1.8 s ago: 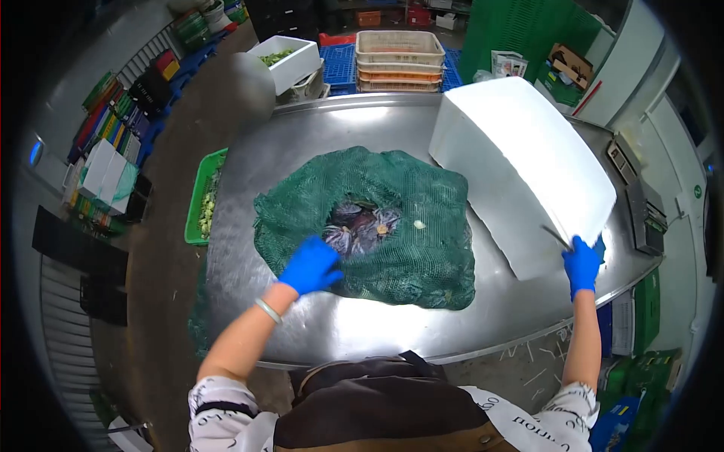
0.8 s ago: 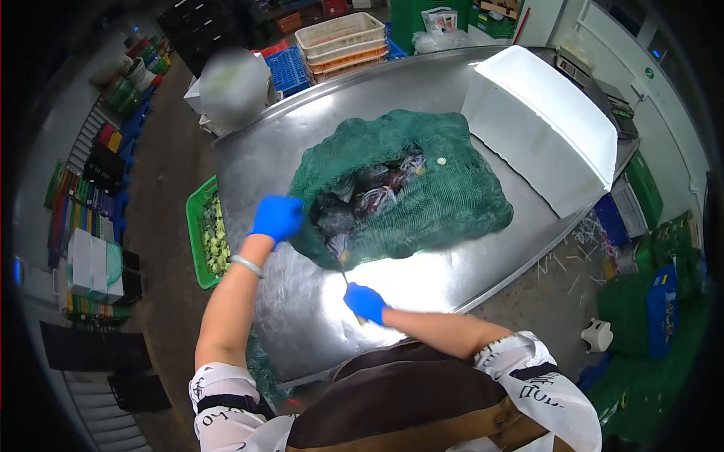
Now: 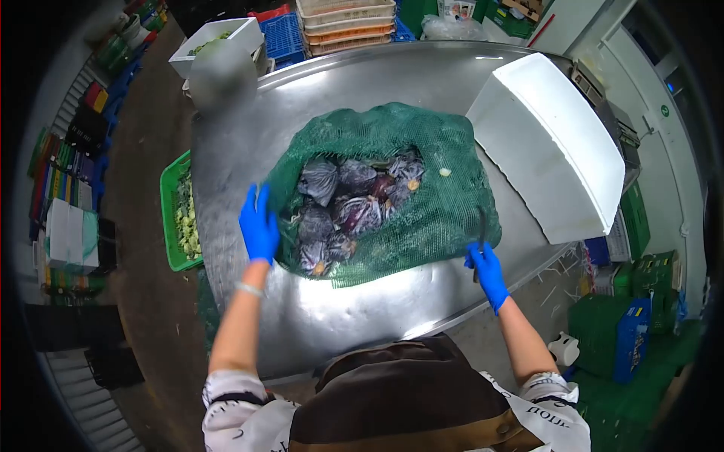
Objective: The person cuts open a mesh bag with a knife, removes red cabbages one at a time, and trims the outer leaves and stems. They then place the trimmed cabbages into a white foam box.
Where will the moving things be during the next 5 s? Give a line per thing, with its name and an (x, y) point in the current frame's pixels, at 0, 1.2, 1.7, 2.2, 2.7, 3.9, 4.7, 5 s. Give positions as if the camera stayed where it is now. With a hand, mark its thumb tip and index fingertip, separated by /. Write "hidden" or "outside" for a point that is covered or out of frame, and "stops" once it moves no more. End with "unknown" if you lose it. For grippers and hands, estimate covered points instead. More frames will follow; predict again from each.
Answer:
green mesh bag of cabbages: (379, 194) (374, 160) stops
curved knife with wooden handle: (481, 240) (441, 224) (408, 314) (384, 308) (372, 299) (381, 304) (374, 293) (389, 283)
red cabbage: (358, 215) (364, 175) (338, 296) (356, 308) (358, 311) (375, 316) (383, 308) (384, 312)
left hand: (272, 213)/(266, 186) (379, 187)/(355, 162) (348, 308)/(327, 276) (372, 313)/(342, 297) (373, 315)/(342, 303) (388, 331)/(359, 300) (400, 312)/(366, 299) (398, 323)/(365, 302)
right hand: (467, 250)/(463, 251) (439, 241)/(439, 227) (422, 331)/(415, 314) (394, 316)/(388, 308) (381, 306)/(378, 301) (392, 316)/(386, 306) (391, 301)/(385, 294) (392, 294)/(392, 286)

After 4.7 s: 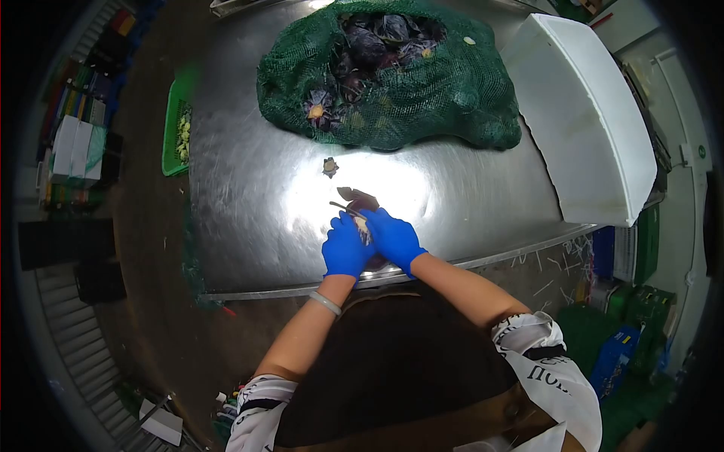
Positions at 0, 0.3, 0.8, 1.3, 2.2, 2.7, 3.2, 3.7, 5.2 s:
curved knife with wooden handle: (353, 211) (373, 204) (360, 202) (387, 180) (411, 204) (411, 221) (391, 188) (352, 218) (348, 195)
red cabbage: (360, 232) (361, 237) (327, 227) (316, 227) (382, 234) (376, 228) (350, 216) (339, 225) (325, 227)
left hand: (378, 240)/(342, 217) (374, 254)/(340, 220) (348, 252)/(305, 205) (348, 249)/(284, 207) (351, 238)/(354, 218) (331, 229)/(313, 191) (328, 224)/(324, 200) (355, 234)/(320, 213) (340, 258)/(308, 206)
right hand: (370, 225)/(366, 215) (374, 217)/(376, 208) (362, 227)/(366, 201) (375, 205)/(376, 186) (391, 242)/(389, 211) (392, 254)/(389, 196) (369, 227)/(363, 193) (374, 228)/(355, 211) (360, 222)/(366, 209)

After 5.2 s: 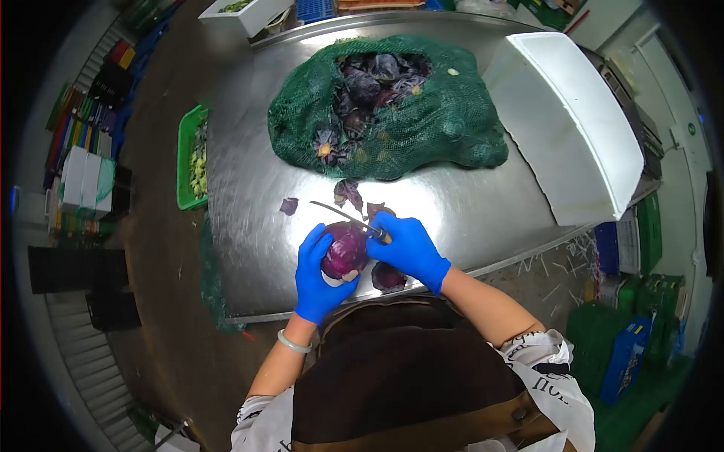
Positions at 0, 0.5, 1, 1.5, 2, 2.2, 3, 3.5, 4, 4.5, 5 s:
curved knife with wooden handle: (360, 223) (395, 221) (393, 229) (427, 221) (452, 229) (444, 235) (456, 204) (633, 155) (591, 155) (524, 159) (434, 256)
red cabbage: (343, 250) (361, 235) (363, 251) (399, 243) (417, 254) (402, 237) (415, 222) (617, 139) hidden hidden hidden
red cabbage: (362, 88) (362, 88) (362, 88) (362, 88) (362, 88) (362, 88) (362, 88) (362, 88) (363, 88) (377, 117) (411, 265)
left hand: (356, 275)/(329, 234) (357, 261)/(339, 214) (321, 242)/(319, 225) (366, 251)/(364, 232) (341, 198)/(341, 188) (366, 225)/(396, 215) (391, 230)/(391, 200) (416, 206)/(410, 187) (368, 102)/(361, 71) (380, 112)/(378, 107) (412, 277)/(406, 253)
right hand: (371, 244)/(375, 233) (384, 235)/(374, 233) (387, 245)/(384, 253) (418, 240)/(413, 241) (436, 269)/(424, 224) (429, 264)/(421, 209) (434, 229)/(425, 200) (623, 149)/(619, 152) (581, 171)/(578, 175) (528, 165)/(518, 141) (451, 256)/(428, 234)

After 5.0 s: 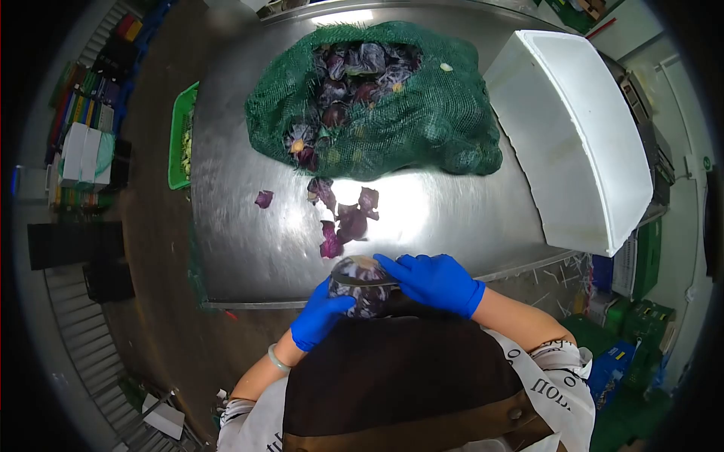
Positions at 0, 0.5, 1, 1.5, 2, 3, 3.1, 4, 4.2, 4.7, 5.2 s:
curved knife with wooden handle: (385, 281) (415, 257) (388, 254) (345, 243) (373, 242) (370, 248) (373, 236) (374, 282) (375, 294) (399, 282) (377, 285)
red cabbage: (361, 287) (348, 295) (362, 275) (342, 267) (345, 271) (355, 266) (357, 268) (356, 290) (359, 297) (373, 306) (362, 287)
left hand: (355, 303)/(358, 273) (363, 324)/(339, 268) (365, 301)/(357, 248) (357, 279)/(331, 245) (361, 290)/(337, 247) (380, 287)/(335, 245) (379, 291)/(335, 246) (365, 311)/(354, 261) (371, 318)/(356, 271) (382, 336)/(367, 274) (370, 313)/(363, 264)
right hand: (406, 282)/(380, 258) (421, 275)/(414, 261) (378, 288)/(372, 242) (375, 272)/(364, 245) (370, 270)/(371, 242) (389, 267)/(383, 247) (389, 256)/(385, 236) (400, 297)/(383, 275) (403, 306)/(377, 281) (392, 289)/(391, 272) (399, 292)/(378, 273)

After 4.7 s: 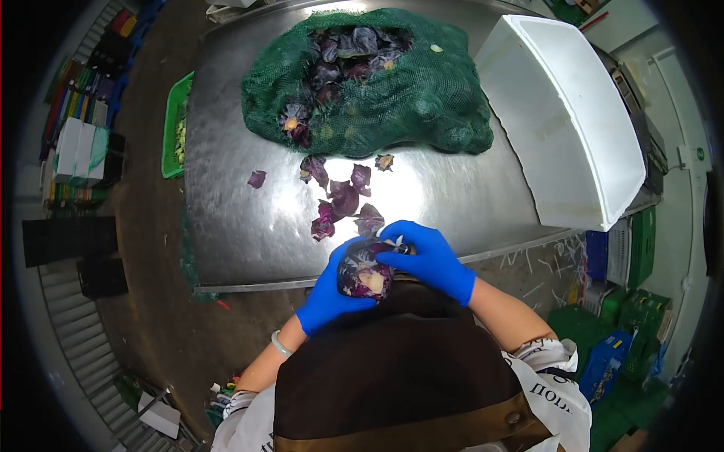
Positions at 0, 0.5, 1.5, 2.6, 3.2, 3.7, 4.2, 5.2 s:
curved knife with wooden handle: (393, 244) (369, 245) (383, 256) (363, 258) (359, 233) (396, 223) (378, 251) (411, 205)
red cabbage: (365, 271) (355, 251) (360, 258) (349, 256) (363, 265) (357, 259) (364, 273) (353, 234)
left hand: (375, 304)/(359, 240) (363, 276)/(355, 229) (372, 281)/(363, 239) (342, 262)/(351, 243) (362, 274)/(360, 251) (361, 285)/(355, 234) (372, 290)/(368, 253) (363, 250)/(335, 202)
right hand: (385, 250)/(383, 233) (393, 253)/(370, 231) (377, 265)/(365, 240) (393, 265)/(364, 239) (383, 251)/(369, 223) (379, 242)/(375, 207) (383, 263)/(376, 250) (394, 227)/(395, 207)

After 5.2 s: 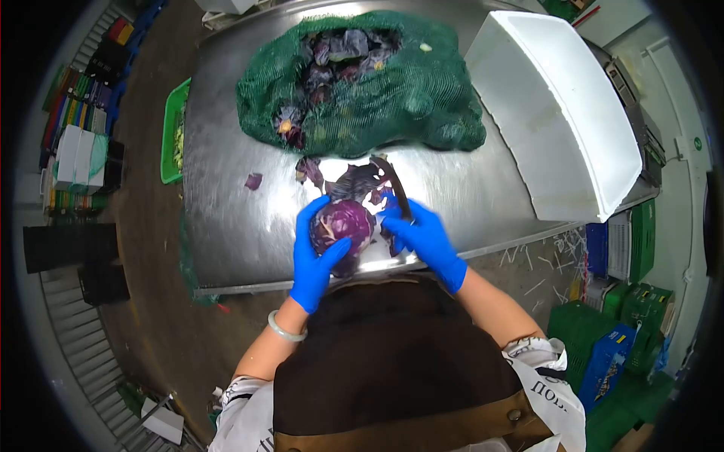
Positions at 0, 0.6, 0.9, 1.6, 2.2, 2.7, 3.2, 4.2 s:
curved knife with wooden handle: (402, 200) (397, 229) (402, 224) (404, 229) (413, 247) (407, 229) (375, 235) (391, 231)
red cabbage: (343, 228) (371, 241) (373, 236) (376, 247) (378, 240) (362, 245) stops
left hand: (352, 243)/(325, 198) (349, 247)/(353, 218) (347, 238)/(351, 218) (353, 254)/(356, 233) (360, 252)/(358, 211) (376, 269)/(352, 211) (366, 267)/(355, 202) (380, 268)/(356, 207)
right hand: (384, 222)/(386, 202) (373, 233)/(381, 234) (376, 233)/(385, 228) (376, 273)/(383, 219) (379, 271)/(392, 219) (408, 228)/(412, 215) (381, 245)/(387, 231) (393, 237)/(394, 235)

